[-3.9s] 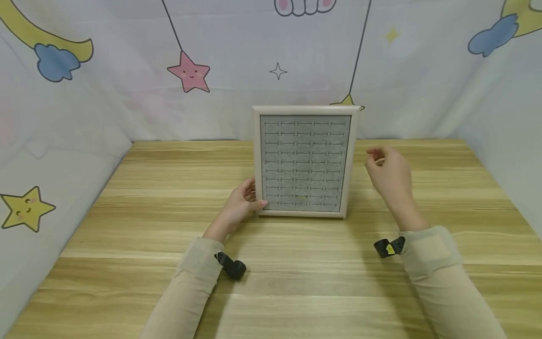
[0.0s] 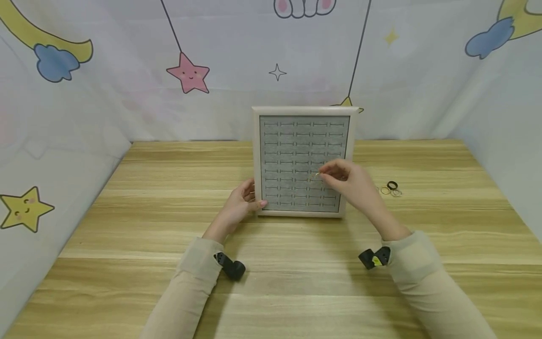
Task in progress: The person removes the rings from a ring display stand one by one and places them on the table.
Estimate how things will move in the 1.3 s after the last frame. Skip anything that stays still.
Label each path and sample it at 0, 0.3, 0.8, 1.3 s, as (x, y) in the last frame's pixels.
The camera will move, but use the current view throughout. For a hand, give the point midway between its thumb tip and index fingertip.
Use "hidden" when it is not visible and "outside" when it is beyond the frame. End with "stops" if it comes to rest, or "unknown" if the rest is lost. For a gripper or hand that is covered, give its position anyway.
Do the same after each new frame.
gold ring: (317, 176) (344, 164) (367, 181) (368, 194)
right hand: (315, 175) (341, 160) (363, 175) (362, 191)

